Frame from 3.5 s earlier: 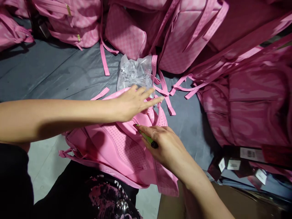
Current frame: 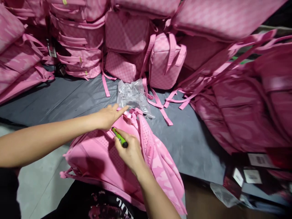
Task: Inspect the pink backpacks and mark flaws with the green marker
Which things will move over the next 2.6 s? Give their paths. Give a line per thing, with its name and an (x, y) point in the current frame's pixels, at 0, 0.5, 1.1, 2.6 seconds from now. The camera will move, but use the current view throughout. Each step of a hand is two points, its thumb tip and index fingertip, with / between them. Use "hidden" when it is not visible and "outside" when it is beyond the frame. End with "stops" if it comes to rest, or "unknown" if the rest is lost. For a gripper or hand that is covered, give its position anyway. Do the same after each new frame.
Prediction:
pink camouflage backpack: (124, 159) (114, 164) (114, 164) (99, 168)
green marker: (120, 137) (151, 122) (162, 118) (92, 135)
small black and pink card: hidden (145, 120) (150, 115) hidden
left hand: (110, 123)/(126, 107) (92, 126)/(106, 111) (94, 125)/(110, 109) (89, 143)/(85, 116)
right hand: (115, 138)/(112, 130) (150, 118)/(148, 120) (152, 117)/(150, 117) (84, 138)/(90, 137)

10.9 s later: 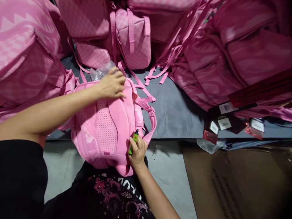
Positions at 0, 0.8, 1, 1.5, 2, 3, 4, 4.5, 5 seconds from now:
green marker: (134, 142) (152, 129) (148, 123) (143, 119) (142, 115) (148, 130) (117, 145) (128, 137) (127, 125)
pink camouflage backpack: (107, 125) (105, 118) (106, 118) (105, 117) (104, 114) (103, 119) (107, 161) (112, 144) (112, 142)
left hand: (127, 103)/(121, 96) (127, 123)/(123, 114) (128, 124)/(123, 117) (128, 120)/(123, 117) (127, 119)/(122, 117) (126, 123)/(120, 123) (98, 122)/(100, 115) (117, 116)/(126, 90) (117, 108)/(127, 89)
right hand: (133, 145)/(130, 139) (139, 125)/(142, 123) (137, 118)/(137, 120) (132, 116)/(132, 118) (132, 113)/(133, 117) (135, 125)/(136, 125) (116, 137)/(106, 131) (117, 137)/(115, 128) (120, 127)/(116, 121)

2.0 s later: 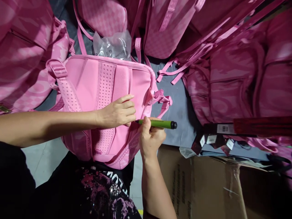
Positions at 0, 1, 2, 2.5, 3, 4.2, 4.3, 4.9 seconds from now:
green marker: (157, 123) (168, 150) (130, 170) (143, 157) (142, 136) (137, 127) (139, 128) (137, 126)
pink camouflage backpack: (107, 108) (108, 119) (110, 185) (113, 152) (113, 147) (110, 137) (110, 137) (109, 135)
left hand: (137, 123)/(129, 117) (140, 133)/(129, 128) (108, 134)/(112, 122) (125, 116)/(157, 88) (127, 106)/(152, 85) (129, 104)/(151, 84) (129, 102)/(151, 84) (131, 100)/(150, 84)
right hand: (146, 118)/(143, 121) (151, 138)/(150, 137) (126, 153)/(125, 158) (126, 150)/(128, 141) (131, 136)/(126, 126) (132, 126)/(125, 119) stops

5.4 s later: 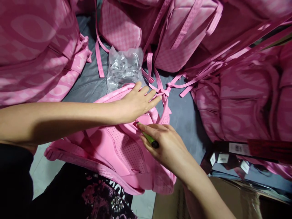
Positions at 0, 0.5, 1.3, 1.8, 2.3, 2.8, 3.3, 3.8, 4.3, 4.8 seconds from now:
green marker: (149, 137) (144, 137) (138, 135) (136, 130) (136, 130) (133, 126) (132, 124) (133, 124) (131, 123) (256, 188)
pink camouflage backpack: (116, 143) (117, 142) (123, 146) (124, 146) (125, 147) (124, 146) (124, 146) (122, 146) (121, 145) (107, 151)
left hand: (141, 109)/(161, 96) (139, 112)/(160, 96) (122, 104)/(149, 89) (121, 107)/(150, 88) (119, 103)/(148, 86) (121, 106)/(145, 86) (120, 105)/(145, 86) (119, 105)/(144, 86) (120, 105)/(144, 86) (89, 119)/(113, 93)
right hand: (141, 134)/(135, 127) (142, 135)/(134, 130) (132, 134)/(125, 122) (131, 129)/(126, 116) (132, 129)/(126, 116) (127, 123)/(122, 112) (126, 122)/(121, 111) (127, 123)/(124, 114) (125, 122)/(123, 113) (201, 144)/(197, 135)

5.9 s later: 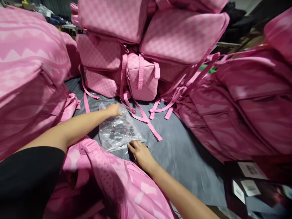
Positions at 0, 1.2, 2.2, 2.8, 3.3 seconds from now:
green marker: hidden (158, 145) (154, 190) (120, 212) hidden
pink camouflage backpack: (107, 182) (107, 182) (107, 182) (111, 212) (103, 206)
clear plastic bag of cards: (118, 128) (142, 121) stops
small black and pink card: hidden (116, 137) (118, 165) (69, 200) hidden
left hand: (123, 112)/(121, 103) (112, 137)/(112, 131) (112, 150)/(125, 139) outside/(17, 213) (31, 214)/(24, 190)
right hand: (131, 151)/(127, 145) (143, 138)/(142, 134) (125, 166)/(131, 159) (80, 205)/(79, 203) (51, 203)/(59, 195)

